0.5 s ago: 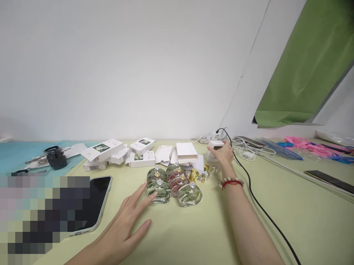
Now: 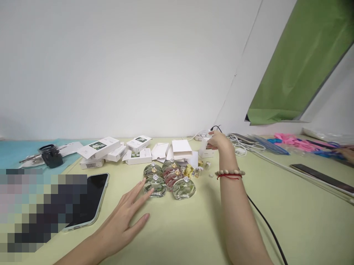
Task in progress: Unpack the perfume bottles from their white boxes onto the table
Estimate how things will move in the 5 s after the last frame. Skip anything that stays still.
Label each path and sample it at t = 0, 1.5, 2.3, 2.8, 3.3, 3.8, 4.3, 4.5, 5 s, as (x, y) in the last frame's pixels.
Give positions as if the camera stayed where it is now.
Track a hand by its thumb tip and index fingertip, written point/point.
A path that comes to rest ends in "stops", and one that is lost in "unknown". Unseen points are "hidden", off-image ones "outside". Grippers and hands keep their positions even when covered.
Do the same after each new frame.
small silver bottle cap: (211, 174) hidden (147, 166) (143, 181) (144, 183) (147, 177) (146, 182) (146, 182) (144, 186)
left hand: (144, 214)/(153, 190) (146, 219)/(154, 200) (137, 199)/(136, 182) (136, 198)/(140, 184) stops

